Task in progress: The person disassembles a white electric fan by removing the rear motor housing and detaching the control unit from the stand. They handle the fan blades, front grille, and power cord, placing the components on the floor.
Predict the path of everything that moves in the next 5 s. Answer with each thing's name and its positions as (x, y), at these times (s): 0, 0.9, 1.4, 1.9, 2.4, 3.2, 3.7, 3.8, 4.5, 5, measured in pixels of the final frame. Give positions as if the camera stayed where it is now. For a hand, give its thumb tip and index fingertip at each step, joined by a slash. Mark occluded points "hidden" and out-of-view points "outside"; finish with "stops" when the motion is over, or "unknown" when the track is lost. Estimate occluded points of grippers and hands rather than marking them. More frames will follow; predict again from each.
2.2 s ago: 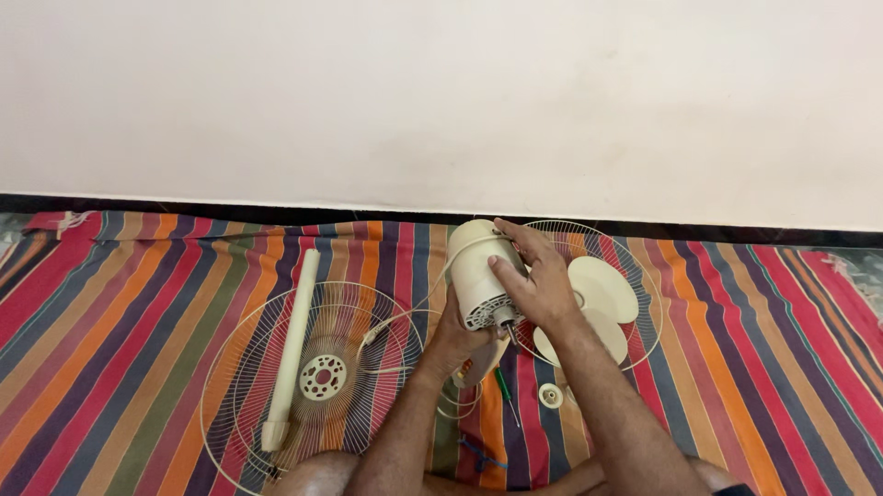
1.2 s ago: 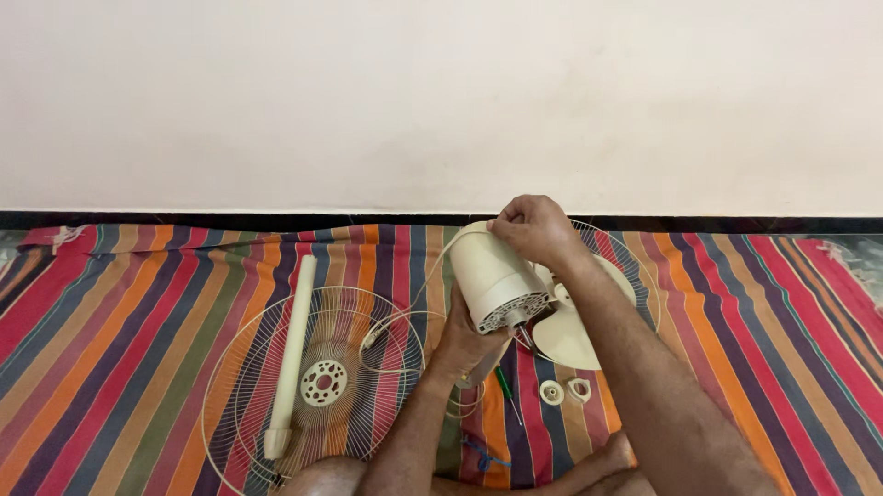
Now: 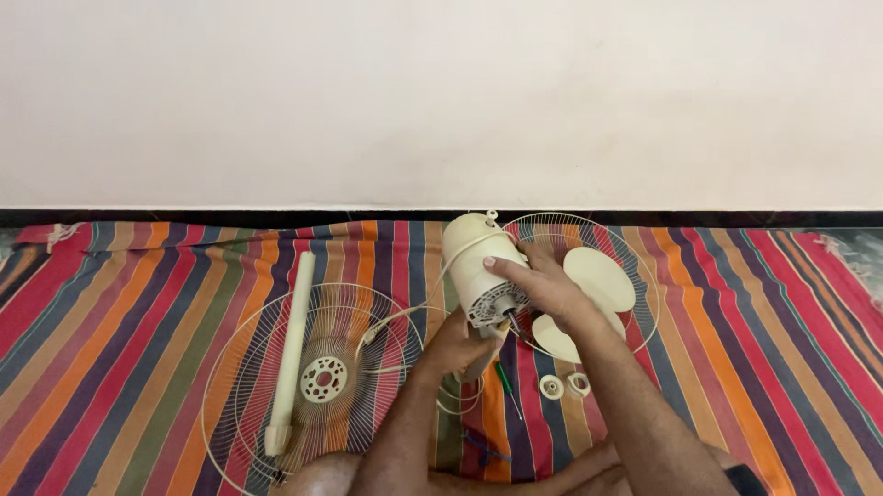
white fan motor with control unit and cord: (484, 287) (481, 280) (468, 290) (459, 290) (453, 290) (471, 277) (478, 280) stops
left hand: (503, 343)/(490, 294) (507, 325)/(485, 303) (510, 337)/(494, 299) (504, 339)/(494, 311) (503, 334)/(479, 296) (502, 319)/(476, 298) (505, 324)/(480, 299) (505, 323)/(479, 298) (505, 317)/(490, 290) (499, 316)/(488, 291)
right hand: (491, 263)/(514, 247) (480, 287)/(522, 243) (491, 303)/(493, 244) (486, 303)/(479, 244) (478, 307)/(477, 245) (475, 282)/(505, 243) (484, 285)/(521, 248) (487, 287)/(522, 249) (473, 288)/(520, 250) (470, 290)/(521, 254)

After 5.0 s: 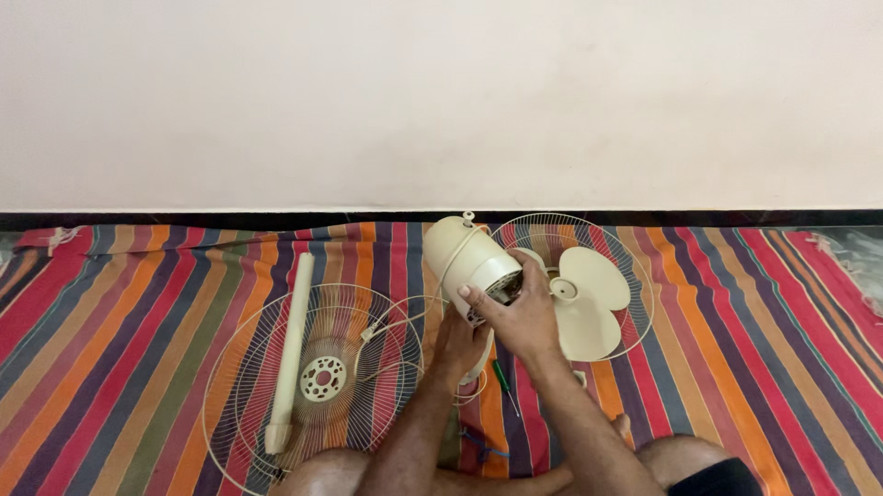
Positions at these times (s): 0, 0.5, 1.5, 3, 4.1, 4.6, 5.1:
left hand: (492, 316)/(480, 291) (495, 315)/(486, 296) (494, 316)/(483, 292) (499, 343)/(482, 310) (496, 330)/(474, 308) (494, 328)/(472, 306) (496, 335)/(478, 311)
right hand: (461, 290)/(511, 255) (456, 288)/(480, 206) (455, 291)/(477, 214) (462, 310)/(504, 230) (478, 307)/(511, 241) (471, 304)/(508, 242) (463, 304)/(507, 243)

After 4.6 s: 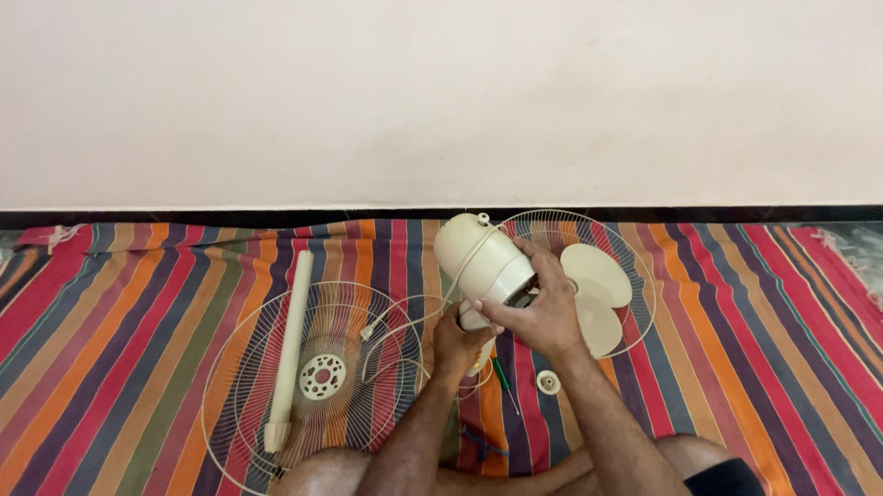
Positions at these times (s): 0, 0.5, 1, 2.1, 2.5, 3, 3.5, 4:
white fan motor with control unit and cord: (483, 278) (480, 280) (469, 274) (455, 298) (440, 295) (436, 292) stops
left hand: (501, 329)/(479, 306) (503, 336)/(485, 311) (501, 326)/(486, 291) (410, 270)/(438, 256) (369, 264)/(405, 244) (353, 266)/(390, 245) (354, 261)/(408, 229) (367, 264)/(428, 232)
right hand: (479, 305)/(517, 242) (471, 305)/(517, 243) (462, 290)/(499, 229) (478, 369)/(480, 347) (490, 355)/(493, 341) (494, 351)/(508, 329) (494, 350)/(516, 306) (497, 346)/(503, 315)

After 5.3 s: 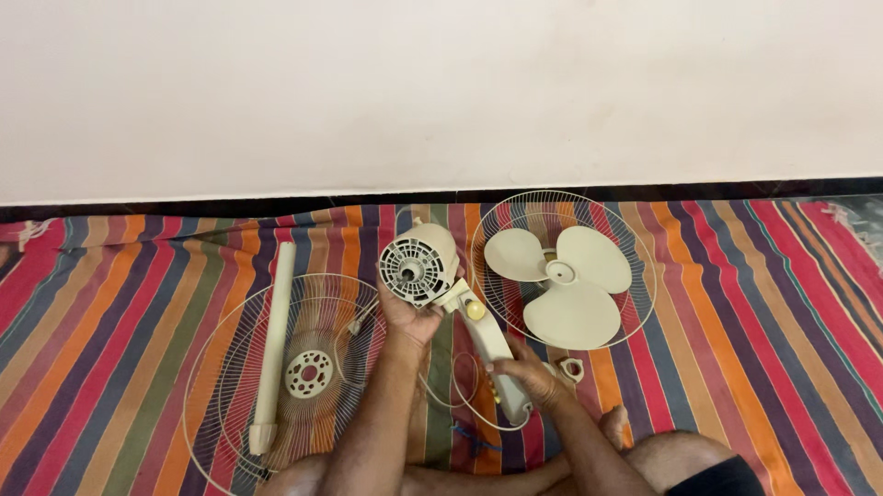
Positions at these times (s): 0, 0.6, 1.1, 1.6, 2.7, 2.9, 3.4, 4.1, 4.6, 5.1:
white fan motor with control unit and cord: (450, 292) (465, 293) (447, 289) (424, 295) (438, 301) (442, 303) (431, 302) (431, 304) stops
green-handled screwdriver: (500, 407) (500, 407) (500, 407) (500, 407) (500, 407) (500, 407) (500, 407) (476, 393) (453, 424) (430, 455)
left hand: (379, 255)/(429, 241) (404, 269)/(442, 268) (408, 267)/(433, 278) (438, 309)/(416, 287) (458, 362)/(451, 336) (456, 365)/(442, 337) (439, 369)/(420, 333) (431, 361)/(422, 351) (436, 367)/(426, 359) (466, 381)/(469, 374)
right hand: (491, 367)/(495, 336) (481, 363)/(513, 326) (453, 354)/(494, 320) (440, 376)/(472, 327) (476, 380)/(476, 360) (479, 392)/(473, 366) (499, 378)/(505, 372) (485, 363)/(489, 354) (481, 367)/(482, 357) (475, 363)/(481, 358)

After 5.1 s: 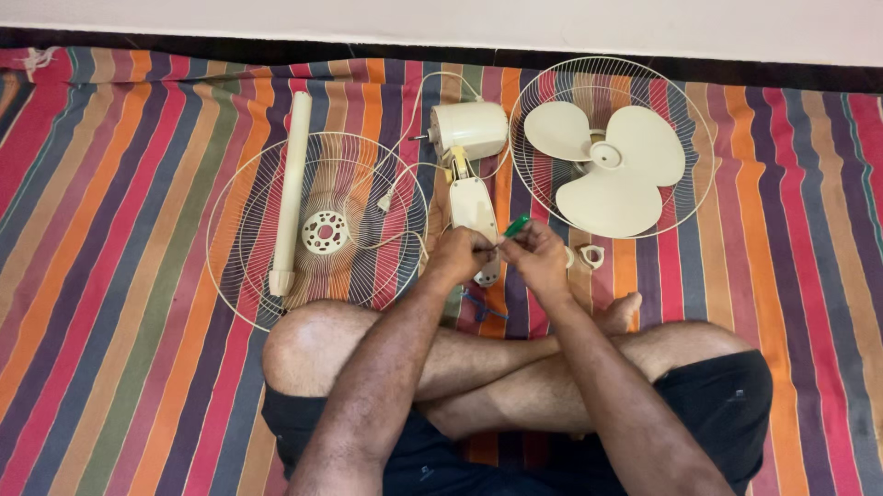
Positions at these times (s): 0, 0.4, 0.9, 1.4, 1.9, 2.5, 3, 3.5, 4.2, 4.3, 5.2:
white fan motor with control unit and cord: (468, 180) (468, 181) (469, 179) (468, 178) (465, 166) (463, 163) (463, 163) (463, 163) (465, 161) (469, 159) (475, 157)
green-handled screwdriver: (510, 231) (514, 239) (525, 273) (518, 255) (490, 231) (490, 238) (487, 245) (466, 223) (466, 220) (463, 221) (514, 221)
left hand: (490, 257)/(494, 251) (495, 254)/(496, 249) (483, 274)/(459, 232) (493, 280)/(442, 213) (482, 268)/(463, 253) (496, 266)/(503, 263) (495, 271)/(504, 267) (490, 272)/(495, 265) (487, 254)/(491, 243) (488, 256)/(491, 249) (479, 251)/(484, 231)
right hand: (503, 240)/(509, 236) (520, 240)/(528, 233) (526, 275)/(533, 271) (529, 256)/(540, 246) (515, 256)/(521, 245) (515, 284)/(518, 268) (514, 283)/(518, 269) (506, 260)/(509, 247) (501, 254)/(488, 232) (501, 253)/(486, 231) (518, 250)/(523, 231)

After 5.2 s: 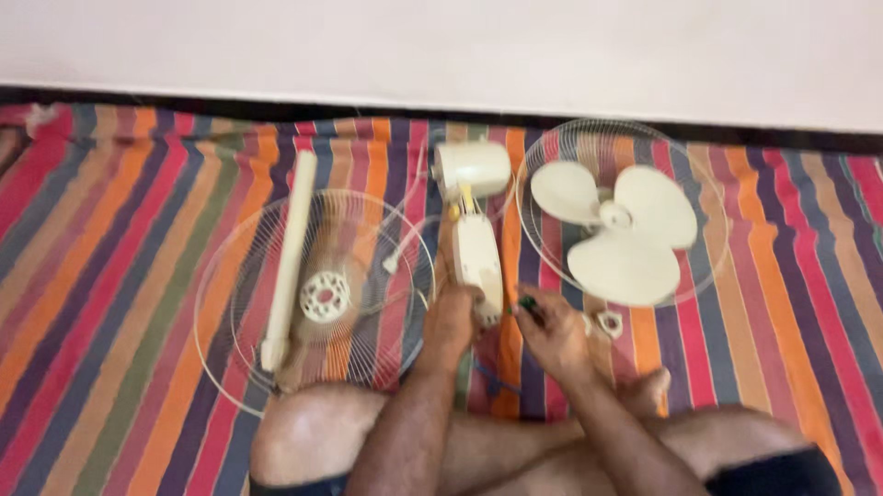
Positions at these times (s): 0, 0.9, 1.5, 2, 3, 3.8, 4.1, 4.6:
green-handled screwdriver: (520, 306) (511, 293) (513, 296) (509, 297) (500, 295) (499, 302) stops
right hand: (516, 312)/(519, 293) (512, 293)/(514, 274) (508, 296)/(520, 281) (504, 297)/(509, 279) (498, 298)/(496, 276) (500, 302)/(504, 283) (495, 302)/(494, 282) (492, 302)/(492, 285)

